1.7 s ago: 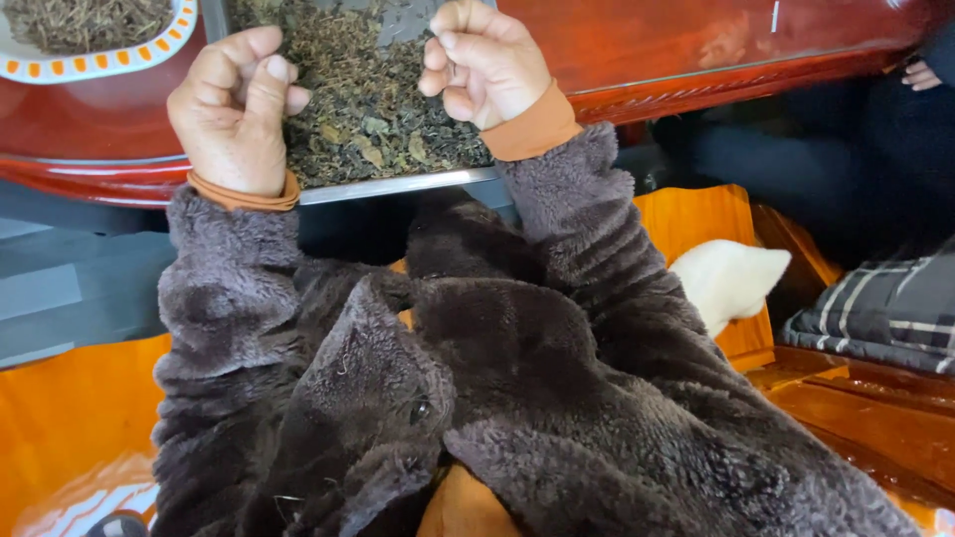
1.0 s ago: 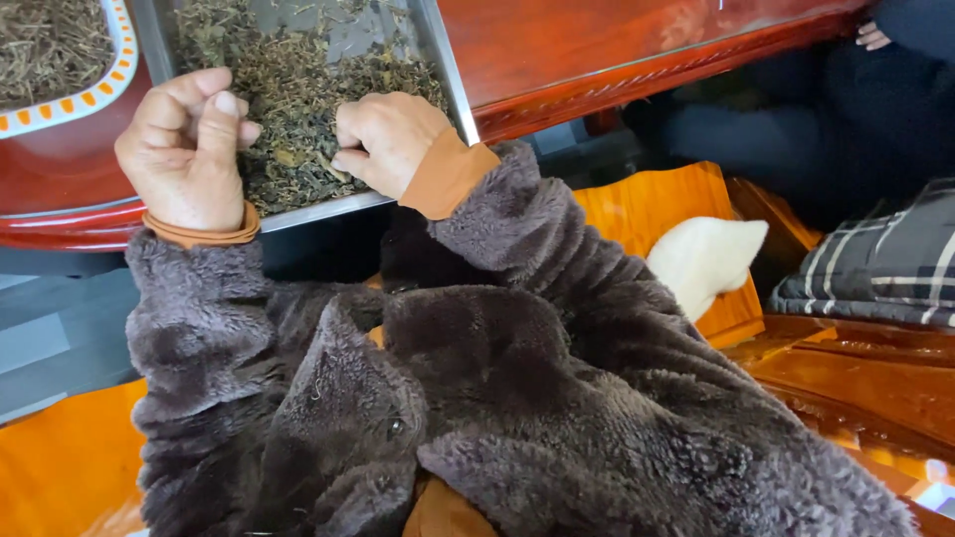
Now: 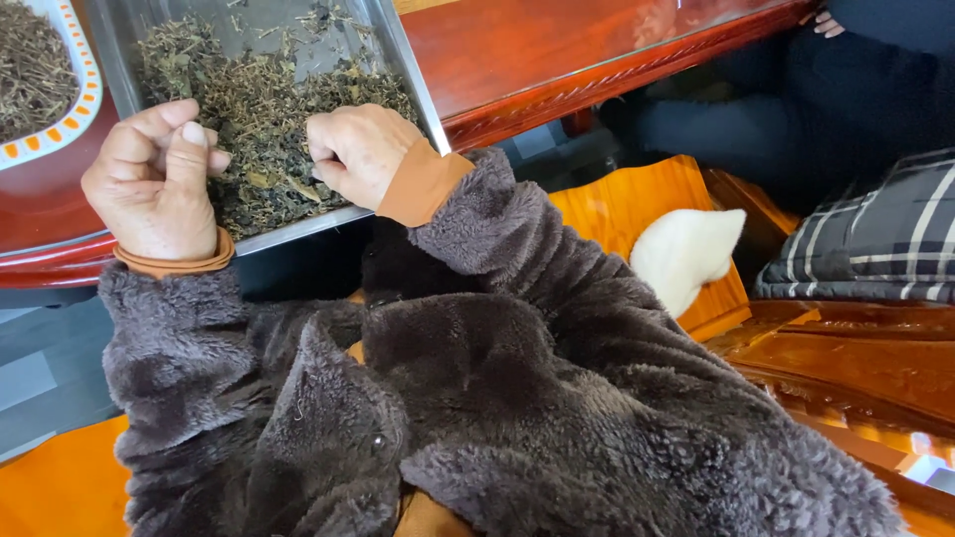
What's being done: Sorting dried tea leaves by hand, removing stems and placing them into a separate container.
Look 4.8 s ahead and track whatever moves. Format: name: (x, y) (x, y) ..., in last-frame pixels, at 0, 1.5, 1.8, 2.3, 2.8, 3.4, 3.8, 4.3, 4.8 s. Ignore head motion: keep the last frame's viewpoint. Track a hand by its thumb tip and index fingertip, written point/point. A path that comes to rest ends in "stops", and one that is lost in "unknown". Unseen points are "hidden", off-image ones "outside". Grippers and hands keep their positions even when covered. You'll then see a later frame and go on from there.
left hand: (193, 119)/(189, 109) (202, 123)/(200, 114) (202, 125)/(201, 116) (204, 126)/(200, 116) (211, 127)/(201, 116) (222, 133)/(204, 117) (201, 135)/(194, 119) (265, 127)/(252, 121) (251, 127)/(247, 135)
right hand: (317, 161)/(330, 165) (317, 109)/(345, 119) (328, 86)/(343, 112) (335, 83)/(348, 90) (339, 77)/(341, 83) (356, 64)/(361, 87) (361, 68)/(377, 87) (353, 93)/(367, 93) (348, 96)/(360, 95)

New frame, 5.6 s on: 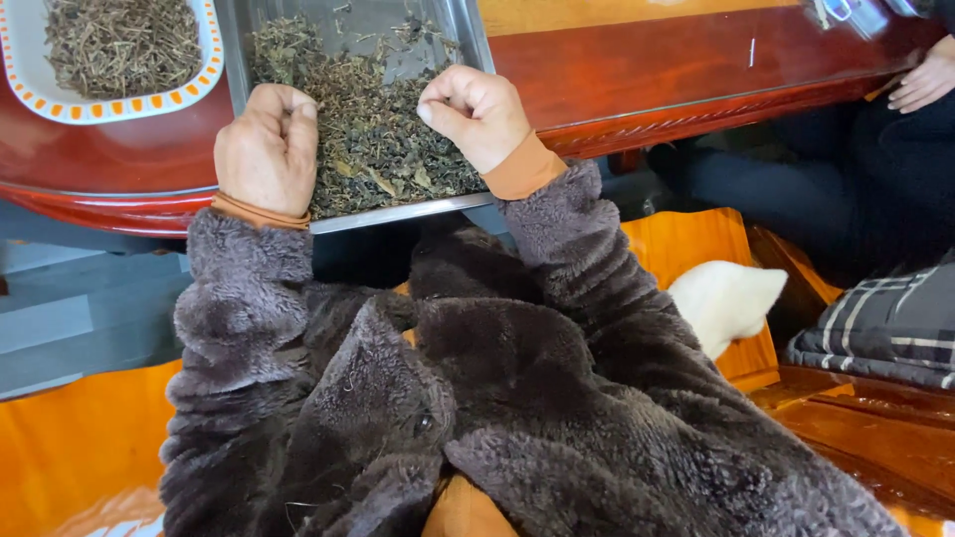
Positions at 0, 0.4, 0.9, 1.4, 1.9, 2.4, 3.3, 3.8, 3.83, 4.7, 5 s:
left hand: (305, 104)/(309, 112) (319, 105)/(304, 114) (334, 117)/(322, 125) (330, 113)/(322, 118) (325, 123)/(318, 122) (329, 132)/(319, 127) (330, 126)/(319, 123) (325, 126)/(314, 125) (325, 127)/(314, 125) (243, 75)/(239, 91) (253, 91)/(251, 99)
right hand: (421, 105)/(424, 110) (427, 103)/(430, 107) (432, 70)/(435, 78) (395, 70)/(419, 73) (395, 65)/(411, 75) (405, 84)/(415, 92) (400, 63)/(418, 70) (404, 42)/(422, 55) (404, 42)/(422, 55) (424, 13)/(424, 16) (399, 39)/(388, 45)

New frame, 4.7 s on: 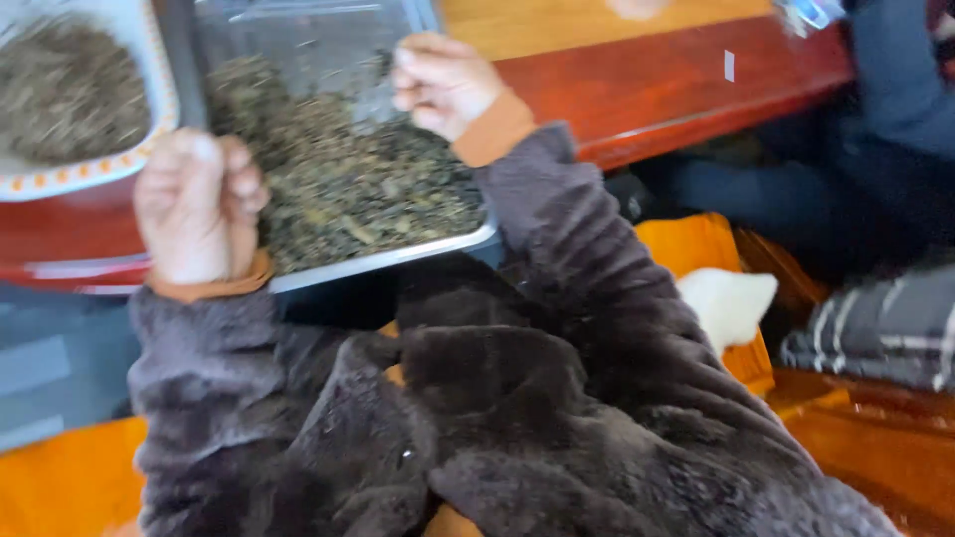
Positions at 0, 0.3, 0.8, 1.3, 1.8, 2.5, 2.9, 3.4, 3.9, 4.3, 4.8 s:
thin dried tea stem: hidden hidden hidden (355, 105) (320, 156) (302, 175) (304, 165) (391, 106) (425, 94) (447, 126) hidden
left hand: (211, 144)/(209, 160) (224, 159)/(223, 167) (240, 171)/(230, 175) (243, 169)/(233, 175) (311, 180)/(299, 151) (297, 172)/(295, 182) (299, 175)/(297, 184) (294, 175)/(287, 176) (300, 187)/(289, 183) (301, 186)/(291, 181) (306, 181)/(300, 184)
right hand: (398, 58)/(397, 60) (373, 84)/(363, 91) (359, 134)/(364, 136) (364, 98)/(368, 107) (334, 152)/(342, 161) (304, 178)/(316, 185) (307, 159)/(322, 168) (396, 104)/(394, 135) (431, 101)/(441, 126) (449, 95)/(438, 104) (265, 54)/(270, 61)

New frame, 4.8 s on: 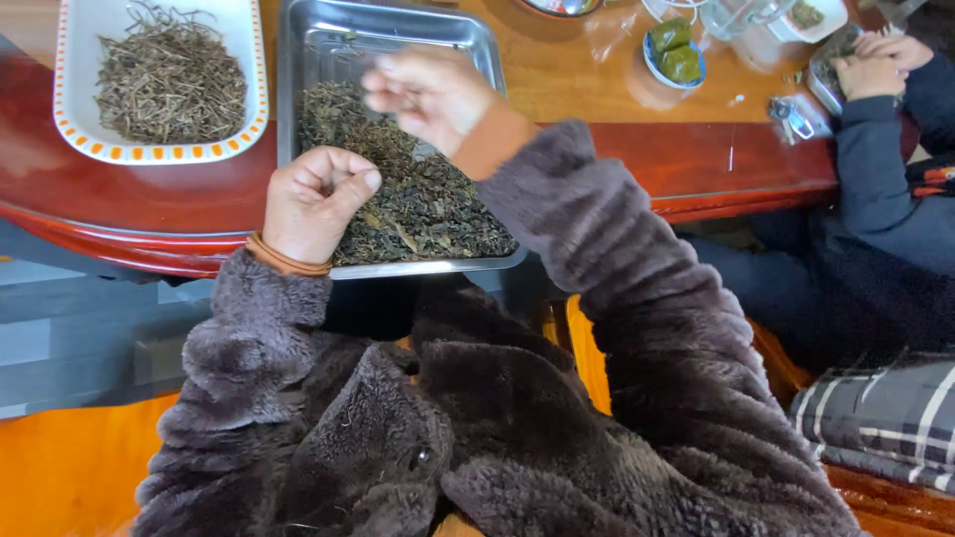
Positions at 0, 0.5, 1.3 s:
left hand: (377, 174)/(371, 175) (377, 179)/(375, 185) (366, 132)/(366, 141)
right hand: (378, 64)/(378, 71) (276, 100)/(262, 74) (502, 157)/(493, 156)

